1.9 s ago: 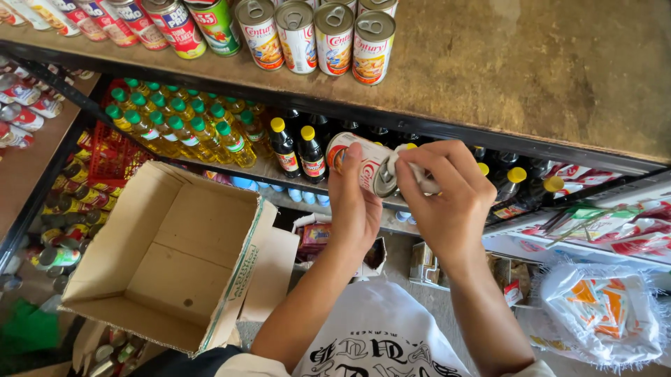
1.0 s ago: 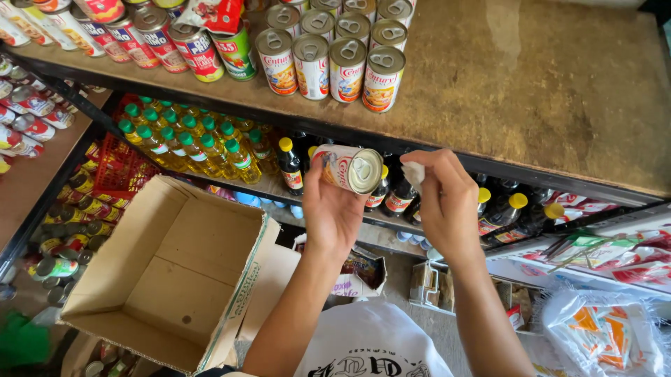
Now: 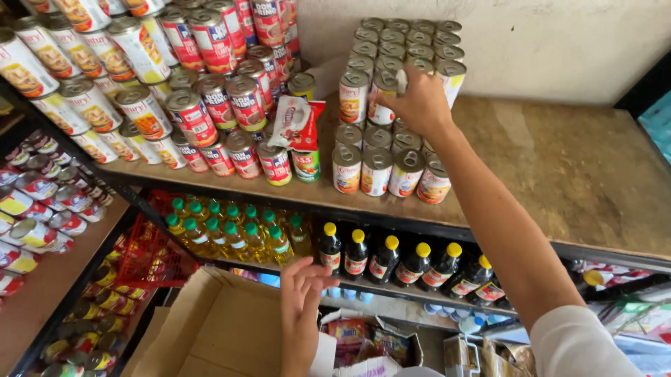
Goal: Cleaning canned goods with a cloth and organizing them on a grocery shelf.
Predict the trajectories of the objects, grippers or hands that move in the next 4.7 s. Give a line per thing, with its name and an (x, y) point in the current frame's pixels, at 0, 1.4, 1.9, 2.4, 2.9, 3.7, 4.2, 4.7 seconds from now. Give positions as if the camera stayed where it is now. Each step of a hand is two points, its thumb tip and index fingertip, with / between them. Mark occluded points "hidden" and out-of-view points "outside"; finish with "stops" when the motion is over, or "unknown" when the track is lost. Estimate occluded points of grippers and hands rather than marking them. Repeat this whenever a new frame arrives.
small white cloth: (402, 81) hidden hidden hidden hidden hidden outside outside
empty cardboard box: (225, 330) (220, 353) (253, 321) (528, 337) outside outside outside outside
left hand: (315, 281)/(313, 262) outside outside (397, 327)/(388, 310) (595, 362)/(589, 341) (667, 368)/(665, 347) outside outside
right hand: (371, 95)/(398, 79) (303, 294)/(313, 292) (355, 294)/(365, 298) outside outside outside outside outside

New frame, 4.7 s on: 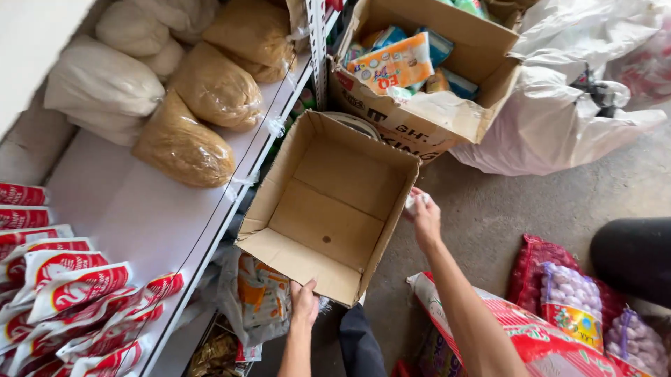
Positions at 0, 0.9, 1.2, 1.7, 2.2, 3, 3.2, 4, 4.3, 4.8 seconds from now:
small white cloth: (415, 202) (377, 254) (285, 299) outside outside outside outside outside outside outside
empty cardboard box: (330, 207) (320, 154) (320, 154) (320, 154) hidden hidden hidden hidden hidden hidden
left hand: (316, 279)/(305, 275) (317, 280)/(315, 268) (290, 316)/(271, 295) outside outside outside outside outside outside outside
right hand: (419, 195)/(414, 186) (378, 244)/(370, 233) (292, 279)/(279, 263) outside outside outside outside outside outside outside

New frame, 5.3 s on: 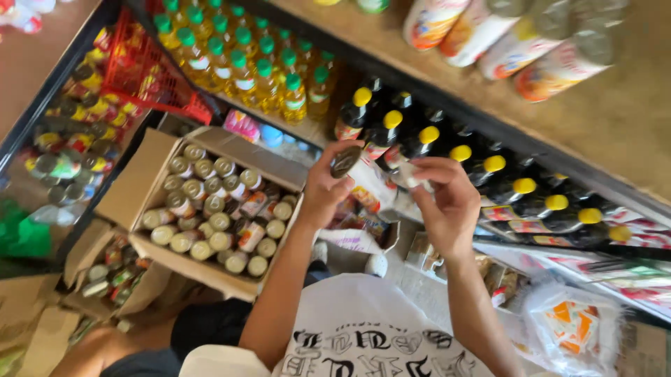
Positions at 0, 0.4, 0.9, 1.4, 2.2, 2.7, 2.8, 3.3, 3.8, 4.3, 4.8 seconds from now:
small white cloth: (409, 173) (469, 218) (566, 199) (555, 214) (537, 197) (499, 235) (501, 237) (536, 226) (554, 214) (569, 205) (612, 228)
white Century tuna can: (363, 178) (456, 194) (499, 214) (510, 198) (478, 198) (479, 191) (478, 192) (497, 200) (493, 211) (509, 213) (509, 204)
left hand: (353, 179)/(350, 142) (443, 173)/(454, 144) (500, 188)/(508, 164) (499, 179)/(506, 166) (473, 176)/(483, 167) (461, 171)/(489, 155) (461, 172)/(484, 153) (500, 190)/(490, 172) (506, 190)/(496, 159) (505, 189)/(507, 182) (500, 180)/(519, 182)
right hand: (408, 184)/(416, 176) (477, 228)/(463, 222) (567, 221)/(553, 217) (573, 231)/(553, 229) (531, 217)/(530, 216) (524, 239)/(503, 235) (522, 253)/(494, 248) (550, 246)/(528, 242) (564, 234)/(544, 229) (582, 226)/(557, 220) (609, 228)/(605, 220)

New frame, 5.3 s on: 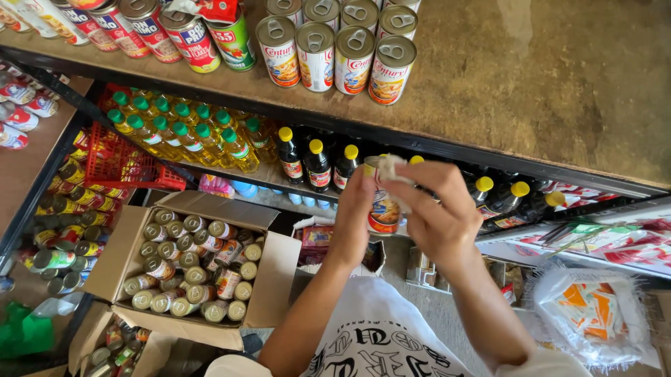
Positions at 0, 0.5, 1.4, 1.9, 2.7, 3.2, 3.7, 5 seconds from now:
small white cloth: (390, 171) (392, 167) hidden hidden hidden (469, 188) (495, 201) (381, 199)
white Century tuna can: (383, 196) (372, 194) (364, 183) (366, 189) (387, 185) (437, 197) (444, 198) (368, 194)
left hand: (364, 175)/(383, 162) (366, 182)/(371, 162) (335, 174)/(362, 149) (339, 182)/(367, 159) (363, 165)/(379, 158) (425, 180)/(434, 171) (467, 230)/(446, 167) (383, 189)/(375, 169)
right hand: (404, 195)/(384, 192) (391, 194)/(385, 192) (376, 219)/(368, 220) (374, 219)/(363, 218) (402, 203)/(390, 199) (465, 201)/(466, 191) (496, 208)/(493, 192) (386, 209)/(379, 211)

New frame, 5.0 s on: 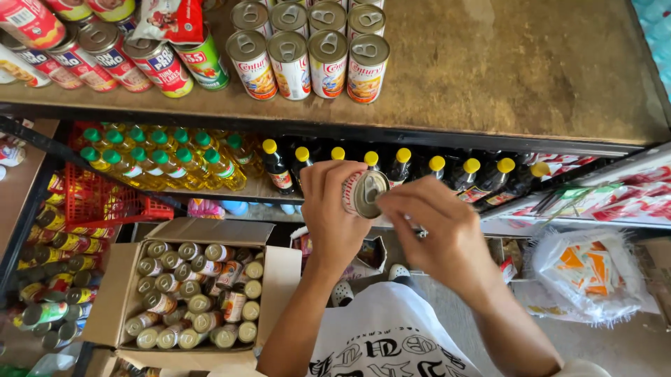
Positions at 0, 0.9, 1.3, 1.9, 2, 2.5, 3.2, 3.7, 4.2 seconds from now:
small white cloth: (379, 197) (363, 191) (356, 189) (350, 207) (345, 217) (353, 213) (363, 208) (363, 207) (375, 216)
white Century tuna can: (364, 194) (358, 198) (354, 191) (354, 198) (347, 198) (357, 201) (352, 204) (380, 213) (396, 203)
left hand: (377, 186)/(367, 168) (360, 190)/(356, 169) (359, 181)/(350, 165) (364, 188)/(352, 169) (363, 187)/(347, 169) (366, 192)/(357, 174) (383, 215)/(366, 182) (362, 214)/(374, 199) (363, 219)/(383, 213)
right hand: (386, 205)/(378, 208) (352, 203)/(348, 204) (360, 202)/(355, 204) (354, 218)/(347, 218) (356, 224)/(347, 227) (366, 206)/(356, 208) (385, 220)/(369, 184) (359, 235)/(366, 188) (370, 212)/(397, 175)

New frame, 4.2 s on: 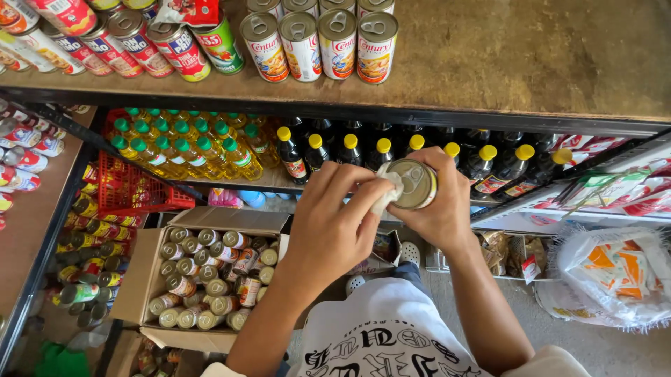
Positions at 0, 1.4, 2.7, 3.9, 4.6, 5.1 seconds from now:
small white cloth: (387, 188) (399, 168) (408, 189) (414, 176) (423, 180) (430, 174)
white Century tuna can: (411, 184) (413, 187) (429, 167) (415, 167) (423, 162) (420, 161)
left hand: (375, 192)/(394, 185) (376, 179)/(405, 162) (399, 190)/(414, 187) (405, 177)/(418, 180) (413, 180)/(424, 183) (422, 176)/(432, 184)
right hand: (384, 194)/(412, 156) (386, 203)/(417, 161) (455, 149)/(414, 154) (436, 147)/(397, 160) (445, 144)/(402, 155) (440, 150)/(402, 158)

